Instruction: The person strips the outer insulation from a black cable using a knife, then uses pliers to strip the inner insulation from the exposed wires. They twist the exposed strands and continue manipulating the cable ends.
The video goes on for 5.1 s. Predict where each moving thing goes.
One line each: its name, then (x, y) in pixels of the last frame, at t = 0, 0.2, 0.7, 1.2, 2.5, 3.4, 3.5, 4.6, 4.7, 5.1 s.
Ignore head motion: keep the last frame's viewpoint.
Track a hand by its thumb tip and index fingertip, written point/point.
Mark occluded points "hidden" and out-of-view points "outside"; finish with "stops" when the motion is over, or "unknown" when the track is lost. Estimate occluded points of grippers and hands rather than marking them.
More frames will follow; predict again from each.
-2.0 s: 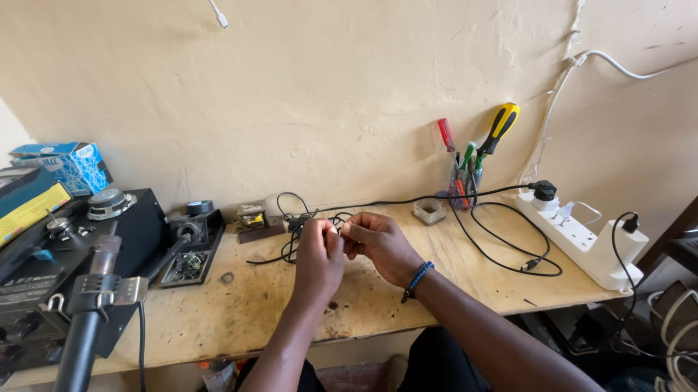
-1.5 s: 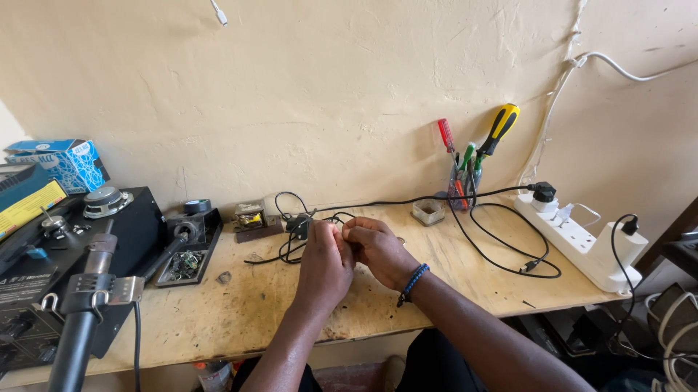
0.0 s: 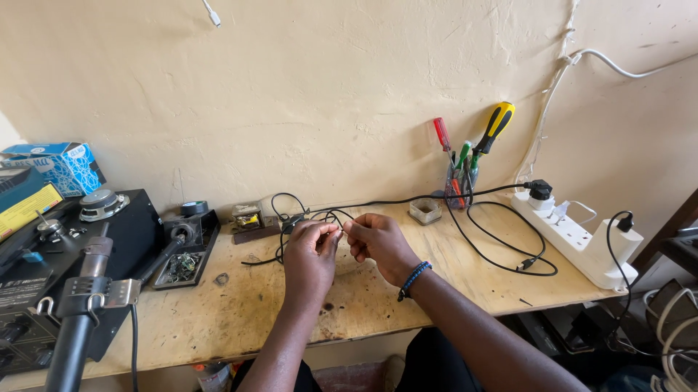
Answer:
small metal scissors: (396, 241) (396, 241) (396, 241) (396, 241) (396, 241) (396, 241) (396, 241) (371, 229) (370, 228) (356, 217)
left hand: (336, 232)/(333, 226) (337, 237)/(337, 228) (342, 236)/(343, 234) (339, 245)/(342, 248) (335, 239)/(341, 243) (329, 237)/(330, 239) (326, 230)/(333, 240) (331, 240)/(316, 210) (332, 241)/(328, 215) (330, 244)/(330, 225)
right hand: (347, 225)/(345, 232) (343, 230)/(341, 234) (346, 241)/(341, 242) (349, 244)/(344, 245) (340, 240)/(342, 242) (349, 238)/(352, 237) (338, 240)/(341, 235) (383, 242)/(383, 237) (384, 241)/(386, 233) (351, 228)/(347, 219)

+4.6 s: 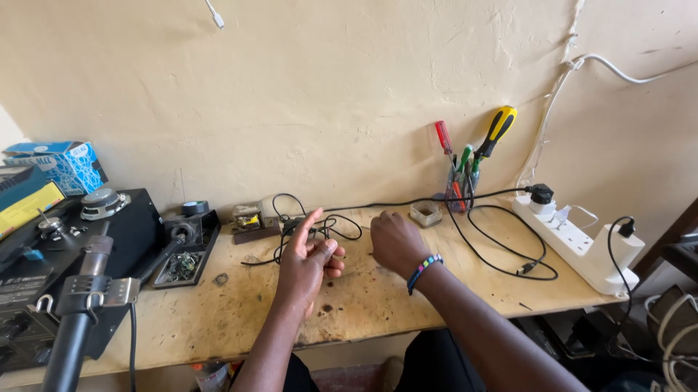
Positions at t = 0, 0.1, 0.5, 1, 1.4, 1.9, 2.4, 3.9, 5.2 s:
small metal scissors: (372, 230) (370, 230) (356, 218) (342, 248) (336, 248) (334, 242) (327, 239) (332, 239) (334, 240)
left hand: (331, 241)/(317, 211) (332, 242)/(328, 216) (331, 245)/(331, 226) (325, 242)/(323, 223) (324, 241)/(325, 228) (323, 235)/(319, 228) (324, 239)/(322, 230) (331, 238)/(327, 229) (330, 239)/(329, 228)
right hand: (383, 244)/(384, 239) (385, 242)/(387, 235) (352, 229)/(348, 220) (345, 268)/(334, 240) (340, 264)/(332, 237) (332, 257)/(334, 234) (336, 257)/(324, 225) (331, 255)/(329, 233) (334, 255)/(328, 235)

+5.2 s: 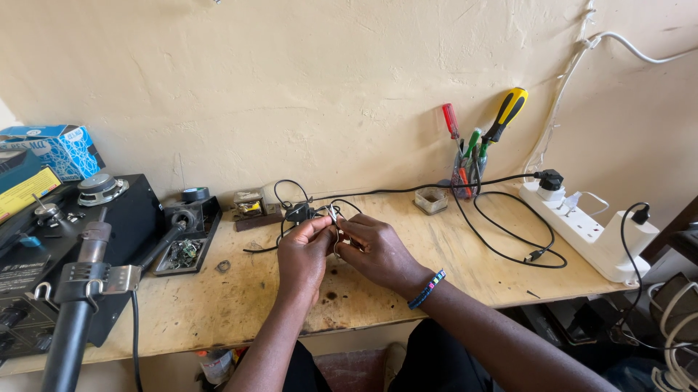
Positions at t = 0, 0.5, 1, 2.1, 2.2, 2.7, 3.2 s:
small metal scissors: (337, 228) (338, 227) (362, 201) hidden hidden hidden (364, 227)
right hand: (337, 243)/(331, 223) (336, 242)/(332, 226) (364, 218)/(358, 204) (339, 217)/(341, 217) (339, 218)/(344, 219) (338, 218)/(345, 218) (346, 219)/(345, 221)

